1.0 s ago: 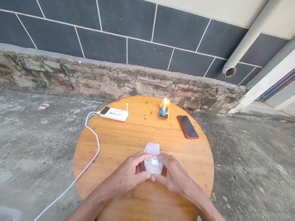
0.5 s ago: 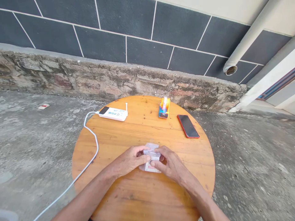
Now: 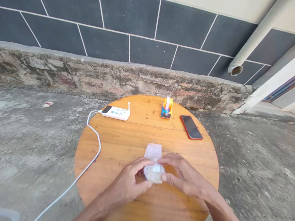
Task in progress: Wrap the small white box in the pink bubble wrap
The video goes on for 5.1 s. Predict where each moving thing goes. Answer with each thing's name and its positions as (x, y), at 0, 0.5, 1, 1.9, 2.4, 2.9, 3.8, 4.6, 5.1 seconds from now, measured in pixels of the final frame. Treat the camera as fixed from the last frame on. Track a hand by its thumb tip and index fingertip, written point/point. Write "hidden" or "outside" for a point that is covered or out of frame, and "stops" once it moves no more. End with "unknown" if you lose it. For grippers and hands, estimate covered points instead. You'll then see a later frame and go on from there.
small white box in pink bubble wrap: (154, 169) (153, 169) (153, 166) (155, 159) stops
left hand: (149, 183)/(157, 166) (148, 185)/(157, 169) (150, 177)/(156, 162) (153, 157)/(154, 152) (151, 159)/(153, 154) (150, 161)/(152, 155) (151, 164)/(152, 152) stops
right hand: (160, 179)/(156, 165) (160, 148)/(155, 146) (156, 146)/(151, 143) (156, 156)/(154, 159) (158, 139)/(150, 141) (155, 145)/(150, 144) (158, 143)/(152, 143) (158, 150)/(154, 152) (170, 165)/(156, 156)

